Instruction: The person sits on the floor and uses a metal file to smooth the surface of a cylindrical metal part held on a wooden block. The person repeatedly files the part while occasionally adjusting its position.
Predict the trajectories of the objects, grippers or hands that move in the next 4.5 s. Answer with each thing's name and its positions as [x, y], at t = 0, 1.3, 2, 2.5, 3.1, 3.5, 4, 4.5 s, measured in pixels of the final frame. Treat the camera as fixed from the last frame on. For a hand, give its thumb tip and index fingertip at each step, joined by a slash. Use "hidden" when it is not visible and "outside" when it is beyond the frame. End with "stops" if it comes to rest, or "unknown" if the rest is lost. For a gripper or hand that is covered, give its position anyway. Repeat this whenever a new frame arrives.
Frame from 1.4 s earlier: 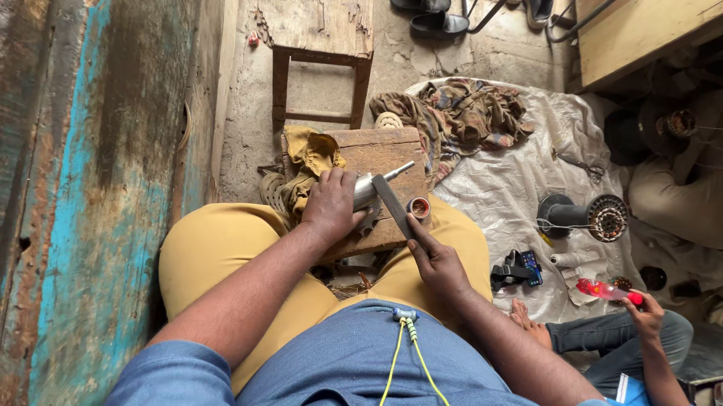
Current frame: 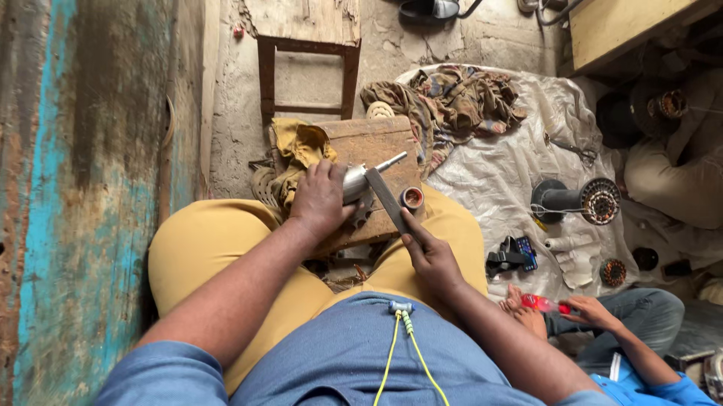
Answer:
flat metal file: [387, 202] [393, 193] [386, 198] [377, 164] [406, 213] [387, 205] [382, 194] [379, 190]
cylindrical metal rotor with shaft: [354, 183] [359, 180] [357, 184] [339, 177] [350, 166] [351, 187] stops
left hand: [357, 208]/[341, 160] [362, 212]/[345, 163] [362, 207]/[344, 166] [339, 203]/[325, 164] [344, 198]/[322, 148] [341, 216]/[321, 170] [332, 214]/[316, 193] [360, 209]/[341, 164]
right hand: [406, 237]/[406, 208] [408, 232]/[409, 202] [403, 236]/[403, 205] [387, 204]/[395, 174] [399, 248]/[402, 221] [381, 239]/[385, 206] [383, 242]/[392, 206] [378, 236]/[391, 193]

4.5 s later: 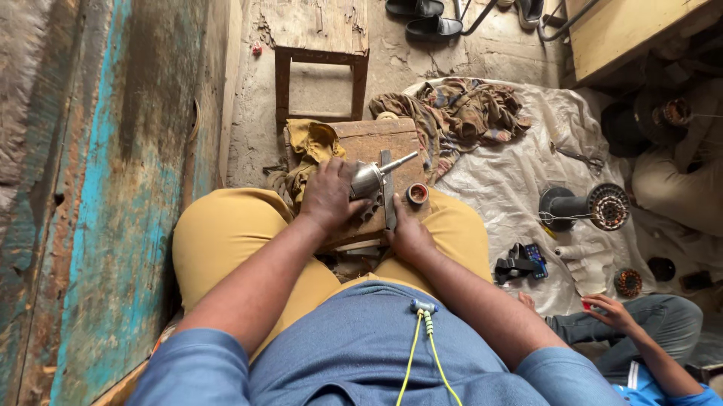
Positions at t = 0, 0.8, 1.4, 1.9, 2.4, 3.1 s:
flat metal file: [387, 189] [406, 200] [365, 138] [429, 211] [396, 199] [392, 184]
right hand: [386, 233]/[399, 192] [425, 243]/[425, 219] [385, 176]/[386, 150] [441, 255]/[444, 227] [399, 229]/[404, 205] [386, 236]/[397, 197]

